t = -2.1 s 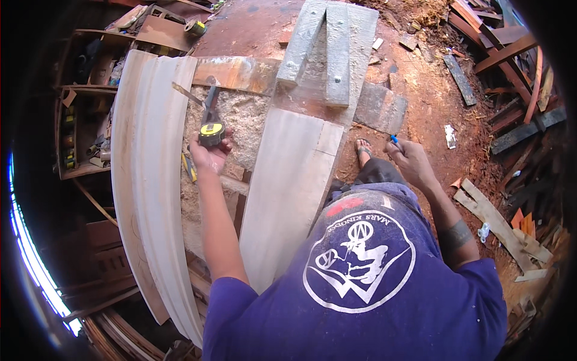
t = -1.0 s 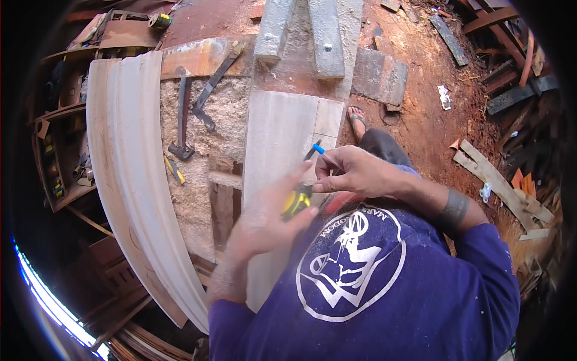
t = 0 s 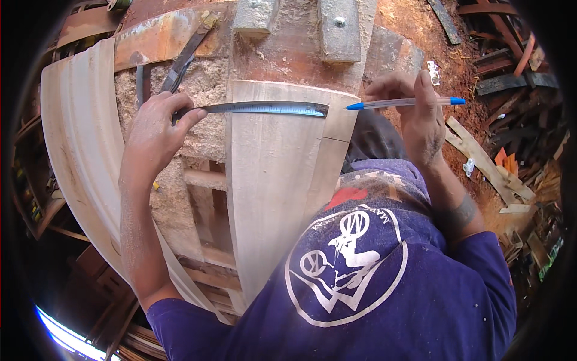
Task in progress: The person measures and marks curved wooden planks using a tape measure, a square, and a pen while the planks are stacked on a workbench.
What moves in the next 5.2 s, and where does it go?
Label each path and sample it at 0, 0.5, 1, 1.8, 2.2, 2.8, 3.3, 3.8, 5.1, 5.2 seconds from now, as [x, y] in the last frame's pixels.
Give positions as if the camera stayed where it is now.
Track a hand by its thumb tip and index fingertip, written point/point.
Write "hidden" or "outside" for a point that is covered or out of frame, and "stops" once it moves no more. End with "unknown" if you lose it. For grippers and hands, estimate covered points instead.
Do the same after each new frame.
yellow and black tape measure: [183, 114] [203, 113] [210, 115] [210, 116] [211, 115] [211, 115] [212, 145] [214, 134] stops
blue and clear ballpoint pen: [405, 103] [374, 140] [368, 143] [365, 145] [365, 146] [372, 151] [423, 177] [371, 163] [366, 166] [364, 167]
left hand: [198, 110]/[183, 112] [223, 109]/[207, 107] [235, 111]/[214, 108] [229, 111]/[214, 110] [229, 112]/[214, 109] [229, 111]/[214, 109] [228, 145]/[213, 141] [232, 133]/[216, 130] stops
right hand: [409, 73]/[369, 82] [329, 126]/[343, 123] [326, 114]/[348, 127] [326, 115]/[343, 128] [322, 121]/[347, 131] [331, 124]/[356, 137] [383, 182]/[391, 178] [328, 151]/[338, 143] [327, 143]/[344, 151] [325, 145]/[342, 151]

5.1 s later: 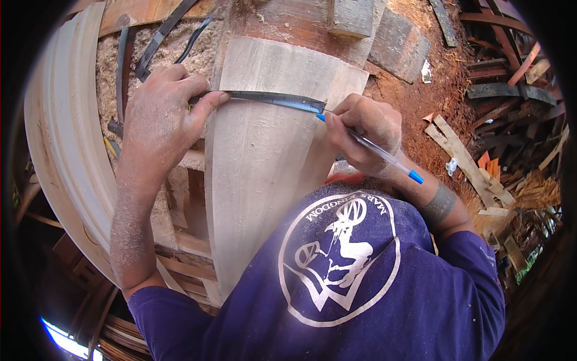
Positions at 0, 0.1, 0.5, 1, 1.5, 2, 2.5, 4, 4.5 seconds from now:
yellow and black tape measure: [196, 100] [196, 100] [196, 102] [196, 101] [196, 101] [196, 101] [197, 100] [370, 184] [344, 129]
blue and clear ballpoint pen: [371, 146] [369, 147] [366, 147] [366, 148] [366, 148] [367, 151] [393, 154] hidden outside
left hand: [216, 97]/[199, 93] [218, 96]/[203, 91] [218, 97]/[201, 90] [216, 97]/[201, 90] [217, 98]/[202, 89] [215, 98]/[201, 91] [218, 95]/[202, 91] [318, 155]/[344, 155] [300, 108]/[326, 108]
right hand: [328, 117]/[347, 127] [326, 119]/[345, 127] [320, 123]/[339, 126] [322, 121]/[340, 128] [322, 120]/[340, 127] [325, 117]/[341, 127] [345, 119]/[363, 133] outside outside/[367, 2]

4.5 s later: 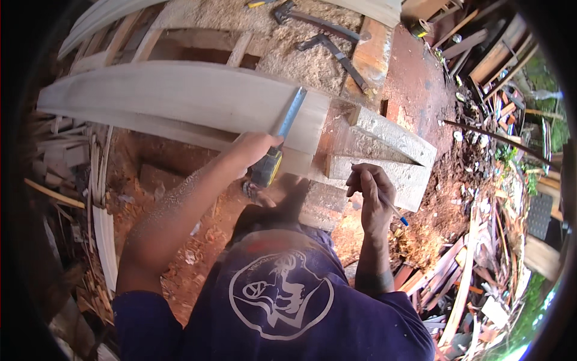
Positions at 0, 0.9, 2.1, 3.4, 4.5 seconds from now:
yellow and black tape measure: [265, 167] [272, 180] [288, 67] [306, 86] [298, 73]
blue and clear ballpoint pen: [388, 202] [328, 71] [381, 138] [321, 261] [313, 252]
left hand: [280, 137]/[279, 154] [275, 141]/[272, 157] [304, 79]/[295, 69] [307, 96]/[310, 89] [310, 91]/[312, 85]
right hand: [366, 169]/[353, 166] [295, 88]/[290, 86] [352, 117]/[355, 123] [330, 235]/[322, 229] [321, 224]/[313, 218]

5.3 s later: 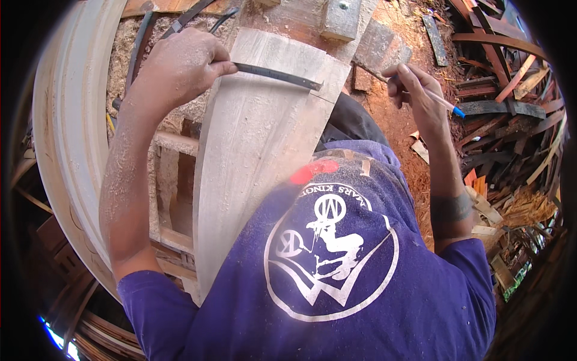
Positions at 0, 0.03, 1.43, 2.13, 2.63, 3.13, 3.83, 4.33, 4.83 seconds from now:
yellow and black tape measure: [212, 72] [212, 74] [205, 73] [208, 74] [207, 73] [207, 74] [160, 146] [269, 234] [330, 107]
blue and clear ballpoint pen: [430, 94] [428, 97] [351, 121] [347, 121] [346, 122] [346, 125] [430, 109] hidden outside
left hand: [226, 65]/[217, 62] [225, 69]/[216, 65] [217, 73]/[210, 69] [217, 73]/[214, 67] [217, 72]/[213, 67] [217, 73]/[212, 67] [152, 104]/[163, 103] [219, 216]/[234, 209] [290, 87]/[314, 86]
right hand: [399, 66]/[385, 75] [396, 68]/[380, 76] [309, 98]/[325, 104] [306, 96]/[320, 104] [306, 96]/[319, 104] [306, 97]/[320, 105] [406, 74]/[391, 87] outside outside

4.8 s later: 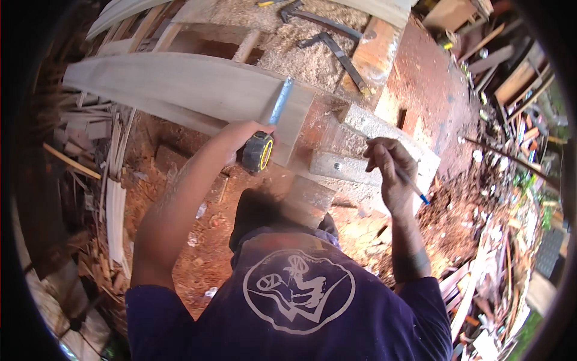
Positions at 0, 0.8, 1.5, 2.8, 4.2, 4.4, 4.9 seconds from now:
yellow and black tape measure: [258, 152] [254, 203] [253, 197] [252, 195] [251, 194] [253, 195] [264, 201]
blue and clear ballpoint pen: [403, 176] [357, 97] [317, 84] [314, 90] [312, 94] [329, 83] [333, 98]
left hand: [272, 124]/[273, 141] [256, 172]/[252, 183] [251, 177]/[249, 185] [247, 176]/[245, 187] [246, 175]/[244, 185] [249, 176]/[248, 185] [262, 182]/[260, 190]
right hand: [377, 147]/[369, 144] [331, 96]/[332, 90] [288, 93]/[295, 89] [284, 96]/[300, 95] [283, 95]/[298, 93] [297, 88]/[309, 89] [303, 104]/[314, 101]

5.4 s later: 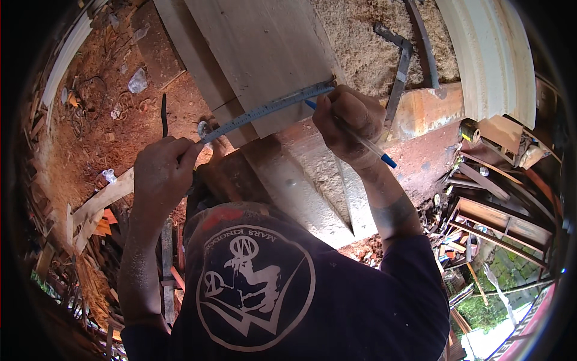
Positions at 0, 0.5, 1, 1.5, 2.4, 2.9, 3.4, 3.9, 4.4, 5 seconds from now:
yellow and black tape measure: [185, 176] [184, 176] [184, 177] [185, 173] [111, 138] outside [365, 38] stops
blue and clear ballpoint pen: [352, 133] [350, 134] [349, 136] [416, 180] [153, 126] [401, 112] [427, 195] [339, 157] [344, 159] [343, 163]
dark metal try square: [399, 77] [399, 77] [399, 77] [399, 77] [399, 77] [397, 75] [435, 108] [284, 66] [272, 72] [273, 75]
left hand: [195, 145]/[188, 149] [196, 146]/[189, 151] [196, 146]/[189, 151] [199, 144]/[193, 146] [111, 154]/[139, 118] outside outside [226, 31]/[263, 15] [239, 43]/[269, 32] [243, 45]/[272, 37]
right hand: [320, 95]/[343, 116] [319, 97]/[343, 118] [319, 97]/[342, 119] [413, 130]/[398, 131] [154, 132]/[171, 132] [384, 119]/[388, 128] [409, 176]/[399, 176] [308, 135]/[294, 149] [314, 134]/[302, 144] [315, 139]/[302, 147]

